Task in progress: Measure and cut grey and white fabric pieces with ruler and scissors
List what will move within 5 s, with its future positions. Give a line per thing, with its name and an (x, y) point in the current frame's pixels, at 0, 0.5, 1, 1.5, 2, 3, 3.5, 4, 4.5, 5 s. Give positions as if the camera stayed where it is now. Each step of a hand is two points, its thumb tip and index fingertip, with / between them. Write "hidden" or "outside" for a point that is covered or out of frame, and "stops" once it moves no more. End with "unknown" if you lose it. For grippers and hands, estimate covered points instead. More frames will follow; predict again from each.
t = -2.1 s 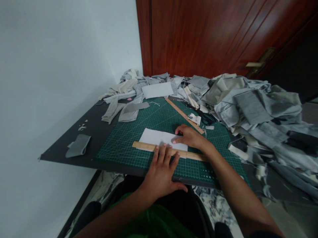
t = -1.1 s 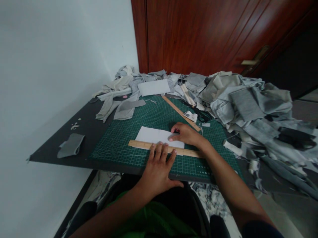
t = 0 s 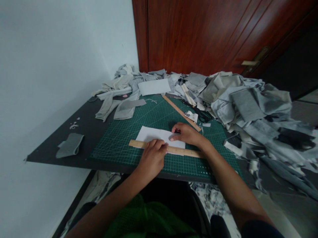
left hand: (163, 152)/(170, 147) (162, 152)/(170, 147) (163, 152)/(170, 147) (163, 153)/(170, 147) (164, 152)/(169, 148) (162, 150)/(172, 149) (153, 141)/(160, 136) (157, 146)/(161, 147) (159, 151)/(162, 150) (159, 152)/(162, 151)
right hand: (171, 139)/(172, 134) (171, 139)/(170, 131) (171, 139)/(173, 134) (171, 136)/(174, 137) (170, 136)/(173, 136) (172, 152)/(170, 148) (171, 152)/(171, 149) (172, 152)/(171, 149) stops

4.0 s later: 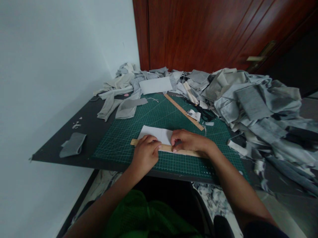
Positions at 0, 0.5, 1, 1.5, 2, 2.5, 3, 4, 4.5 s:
pink tailor's chalk: hidden hidden hidden hidden hidden hidden hidden (172, 135) (176, 127)
left hand: (158, 145)/(163, 147) (161, 150)/(164, 149) (160, 151)/(164, 150) (160, 151)/(163, 150) (161, 148)/(165, 148) (163, 146)/(164, 148) (163, 146)/(166, 151) (162, 151)/(162, 145) (162, 151)/(160, 143)
right hand: (173, 152)/(173, 148) (173, 152)/(173, 150) (173, 152)/(173, 151) (173, 152)/(173, 150) (173, 152)/(172, 148) (173, 152)/(172, 147) (173, 151)/(172, 147) (173, 145)/(171, 145) (174, 128)/(173, 130)

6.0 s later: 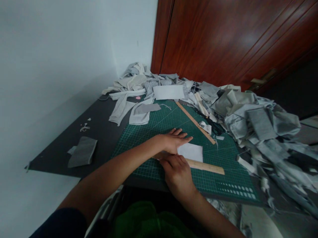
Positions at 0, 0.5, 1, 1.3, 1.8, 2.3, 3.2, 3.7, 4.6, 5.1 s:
right hand: (164, 163)/(159, 163) (159, 161)/(156, 162) (154, 160)/(153, 162) (166, 164)/(164, 165) (157, 162)/(156, 164) (165, 163)/(164, 166) (180, 166)/(177, 166) (179, 165)/(175, 165) (178, 167)/(176, 169) (181, 167)/(177, 166)

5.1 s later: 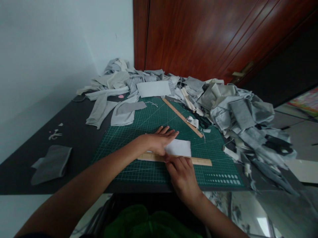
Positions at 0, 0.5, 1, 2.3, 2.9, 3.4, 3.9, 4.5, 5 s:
left hand: (167, 159)/(177, 133) (166, 156)/(177, 133) (165, 156)/(178, 133) (163, 149)/(178, 133) (165, 155)/(178, 133) (163, 151)/(178, 132) (168, 159)/(179, 136) (168, 160)/(178, 137) (166, 160)/(178, 143)
right hand: (169, 166)/(165, 166) (165, 165)/(162, 166) (162, 165)/(159, 165) (149, 163)/(148, 165) (157, 165)/(155, 165) (152, 164)/(151, 165) (173, 167)/(172, 167) (196, 168)/(191, 168) (208, 148)/(208, 148)

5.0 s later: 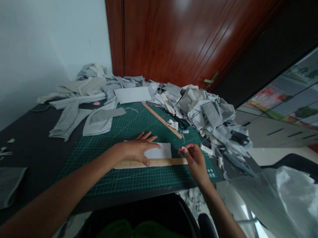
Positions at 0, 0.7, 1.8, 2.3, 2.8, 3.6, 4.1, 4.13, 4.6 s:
wide light wooden ruler: (152, 163) (153, 163) (160, 163) (156, 162) stops
slim brown wooden ruler: (163, 121) (162, 119) (165, 119) (175, 121) (163, 130) stops
left hand: (147, 166)/(159, 148) (146, 164)/(158, 148) (154, 167)/(157, 165) (163, 159)/(157, 162) (160, 158)/(162, 152) (161, 158)/(169, 150) (162, 158)/(168, 151) (162, 158)/(168, 151) (162, 158)/(168, 147)
right hand: (185, 149)/(185, 150) (174, 129)/(180, 128) (173, 134)/(176, 133) (178, 125)/(177, 131) (164, 142)/(167, 146) (162, 134)/(164, 131) (162, 135)/(166, 130) (162, 135)/(165, 130) (162, 137)/(163, 132)

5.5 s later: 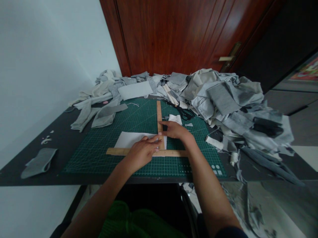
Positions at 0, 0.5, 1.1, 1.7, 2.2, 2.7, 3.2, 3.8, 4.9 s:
right hand: (159, 134)/(159, 122) (161, 128)/(157, 119) (161, 127)/(156, 123) (168, 121)/(166, 117) (159, 129)/(159, 122) (157, 129)/(160, 122) (157, 129)/(160, 123) (157, 130)/(158, 121) (157, 130)/(157, 121)

